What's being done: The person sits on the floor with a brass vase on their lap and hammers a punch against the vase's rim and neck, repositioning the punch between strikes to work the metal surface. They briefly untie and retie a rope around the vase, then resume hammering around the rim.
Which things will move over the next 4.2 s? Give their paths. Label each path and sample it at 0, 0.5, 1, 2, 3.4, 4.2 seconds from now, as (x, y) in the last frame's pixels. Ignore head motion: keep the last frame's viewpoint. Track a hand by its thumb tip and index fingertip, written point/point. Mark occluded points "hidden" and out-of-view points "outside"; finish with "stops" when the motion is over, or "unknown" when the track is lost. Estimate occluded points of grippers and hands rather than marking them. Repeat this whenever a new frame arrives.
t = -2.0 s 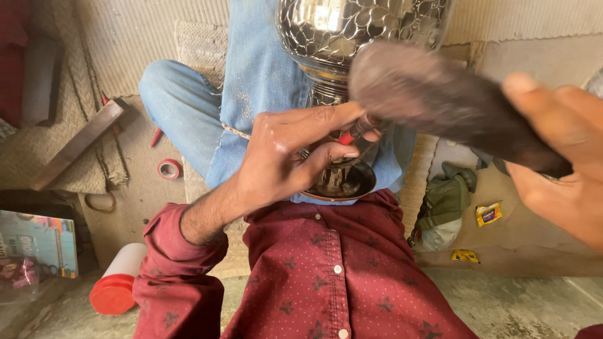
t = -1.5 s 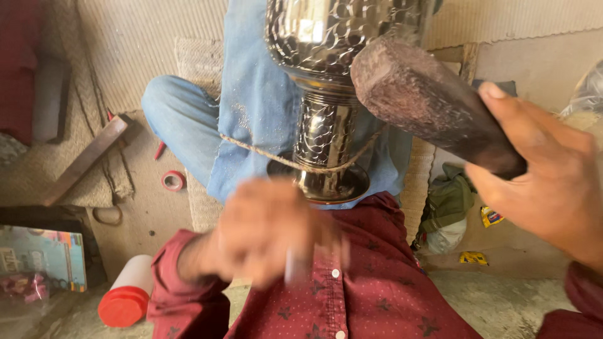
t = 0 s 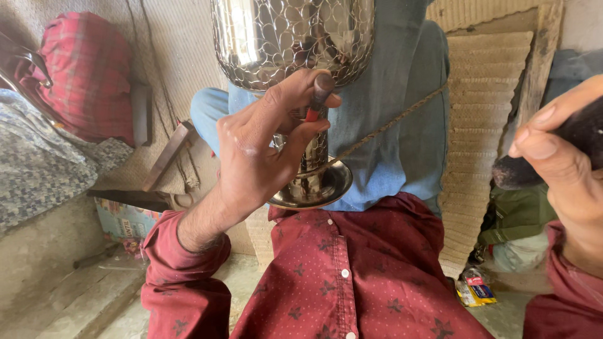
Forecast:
dark wooden mallet bar: (570, 139) (423, 96) (510, 112) (447, 167) (431, 73) (499, 64)
metal punch with red tape: (317, 102) (331, 114) (364, 126) (380, 154) (308, 103) (316, 93)
left hand: (319, 122)/(309, 79) (327, 121)/(343, 80) (320, 135)/(370, 104) (335, 144)/(395, 139) (311, 110)/(299, 80) (323, 106)/(311, 66)
right hand: (528, 138)/(545, 136) (471, 139)/(455, 79) (457, 159)/(502, 120) (442, 178)/(477, 186) (487, 114)/(481, 61) (513, 127)/(535, 89)

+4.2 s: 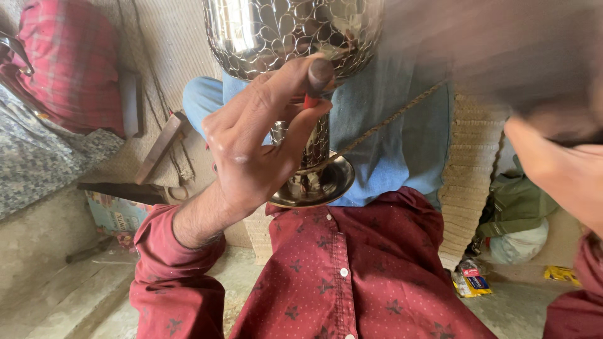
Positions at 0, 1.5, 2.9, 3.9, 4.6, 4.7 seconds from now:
dark wooden mallet bar: (509, 57) (469, 114) (535, 144) (502, 75) (449, 73) (455, 67)
metal punch with red tape: (316, 88) (397, 118) (392, 125) (292, 112) (306, 117) (309, 116)
left hand: (322, 102)/(311, 58) (340, 134)/(401, 96) (341, 137)/(393, 100) (311, 118)/(280, 97) (324, 113)/(302, 103) (328, 115)/(306, 106)
right hand: (521, 124)/(547, 85) (466, 164)/(498, 133) (467, 163)/(541, 139) (513, 117)/(520, 62) (550, 101)/(522, 48) (550, 108)/(528, 52)

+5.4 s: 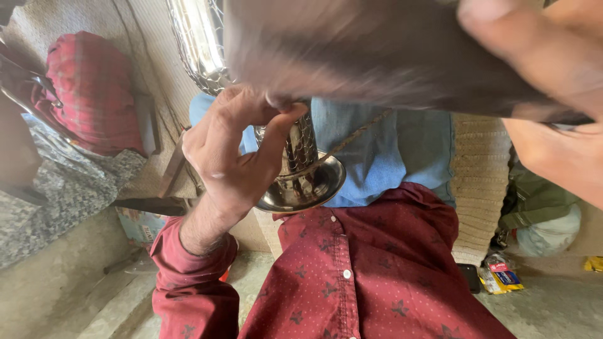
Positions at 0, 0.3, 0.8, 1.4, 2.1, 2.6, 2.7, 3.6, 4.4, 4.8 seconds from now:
dark wooden mallet bar: (396, 57) (403, 61) (498, 63) (535, 133) (496, 126) (490, 164) (483, 178) (506, 148) (470, 244) (461, 51)
metal punch with red tape: (281, 103) (294, 95) (350, 75) (373, 98) (380, 129) (375, 140) (374, 144) (345, 118) outside (184, 119)
left hand: (289, 109)/(267, 94) (305, 96)/(287, 70) (311, 105)/(340, 62) (323, 120)/(363, 77) (319, 138)/(376, 108) (331, 133)/(374, 119) (325, 132)/(372, 123) (304, 130)/(335, 92) outside (224, 139)/(164, 119)
right hand: (518, 89)/(456, 53) (482, 91)/(452, 20) (465, 115)/(495, 49) (472, 136)/(502, 136) (435, 161)/(481, 135) (418, 162)/(513, 133) (419, 165)/(509, 141) (439, 152)/(498, 127) (362, 187)/(385, 177) (367, 173)/(392, 143)

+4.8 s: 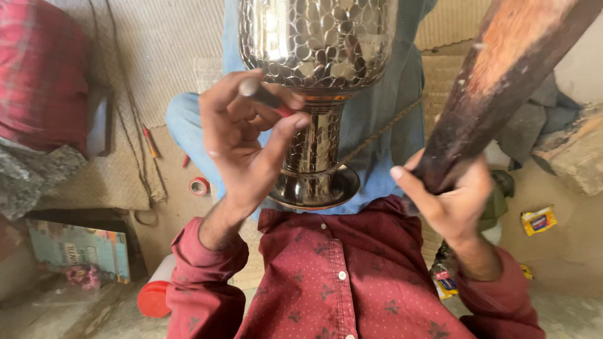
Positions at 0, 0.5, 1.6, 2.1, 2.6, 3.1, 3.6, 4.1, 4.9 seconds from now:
dark wooden mallet bar: (495, 80) (437, 31) (407, 73) (520, 119) (519, 192) (532, 177) (469, 97) (426, 26) (538, 77)
metal punch with red tape: (269, 100) (263, 98) (306, 98) (379, 111) (384, 125) (350, 98) (335, 92) (274, 85) (341, 96)
left hand: (297, 124)/(256, 96) (295, 113)/(240, 85) (318, 103)/(309, 70) (332, 122)/(388, 84) (330, 124)/(390, 98) (305, 117)/(347, 62) (291, 126)/(328, 57) (285, 104)/(258, 66) (305, 108)/(332, 80)
right hand: (401, 169)/(429, 145) (476, 106)/(509, 49) (483, 121)/(505, 43) (460, 172)/(549, 132) (474, 166)/(551, 157) (552, 165)/(552, 166) (499, 148)/(518, 136) (457, 74)/(473, 61) (518, 128)/(525, 135)

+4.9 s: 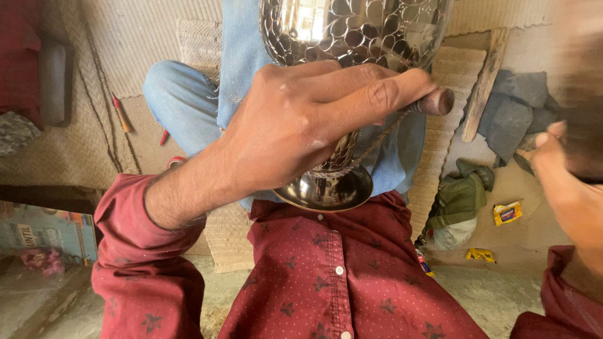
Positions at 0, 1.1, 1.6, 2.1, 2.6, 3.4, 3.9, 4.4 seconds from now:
dark wooden mallet bar: (579, 89) outside (437, 42) (364, 40) (372, 54) (392, 67) (524, 90) (448, 71)
metal punch with red tape: (424, 104) (315, 76) (313, 87) hidden hidden (292, 90) (315, 89) (291, 86)
left hand: (368, 111)/(421, 86) (336, 91)/(308, 51) (325, 93)/(285, 67) (301, 102)/(262, 79) (289, 95)/(265, 78) (294, 99)/(297, 67) (302, 94)/(319, 69) (298, 88)/(296, 66)
right hand: (549, 139)/(554, 146) (557, 77)/(547, 49) (540, 75)/(507, 34) (518, 88)/(459, 38) (492, 76)/(444, 19) (463, 115)/(456, 41) (465, 114)/(480, 76) (476, 126)/(485, 60)

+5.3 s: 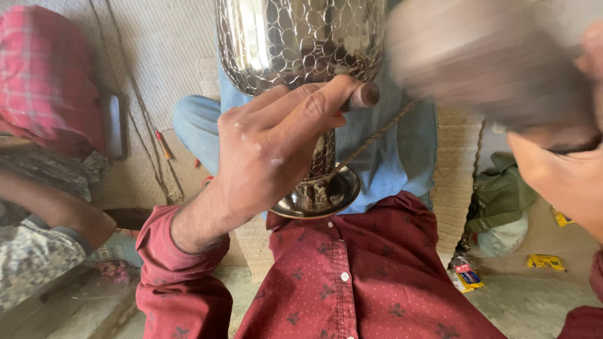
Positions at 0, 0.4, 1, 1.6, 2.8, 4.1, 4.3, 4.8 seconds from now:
dark wooden mallet bar: (495, 71) (461, 59) outside (442, 43) outside hidden hidden hidden
metal punch with red tape: (355, 100) (258, 104) (273, 109) (317, 105) (281, 98) (252, 173) (250, 177) (166, 143)
thin twisted rope: (339, 166) (339, 166) (339, 166) (339, 166) (339, 166) (347, 143) (352, 137) (362, 121)
left hand: (332, 111)/(353, 85) (296, 116)/(248, 87) (317, 119)/(253, 98) (327, 113)/(310, 83) (317, 111)/(266, 83) (263, 159)/(264, 146) (268, 158)/(275, 143) (191, 107)/(200, 109)
right hand: (531, 120)/(526, 58) (538, 96)/(538, 22) (581, 43)/outside outside outside (427, 124)/(470, 78) (436, 77)/(433, 53) outside

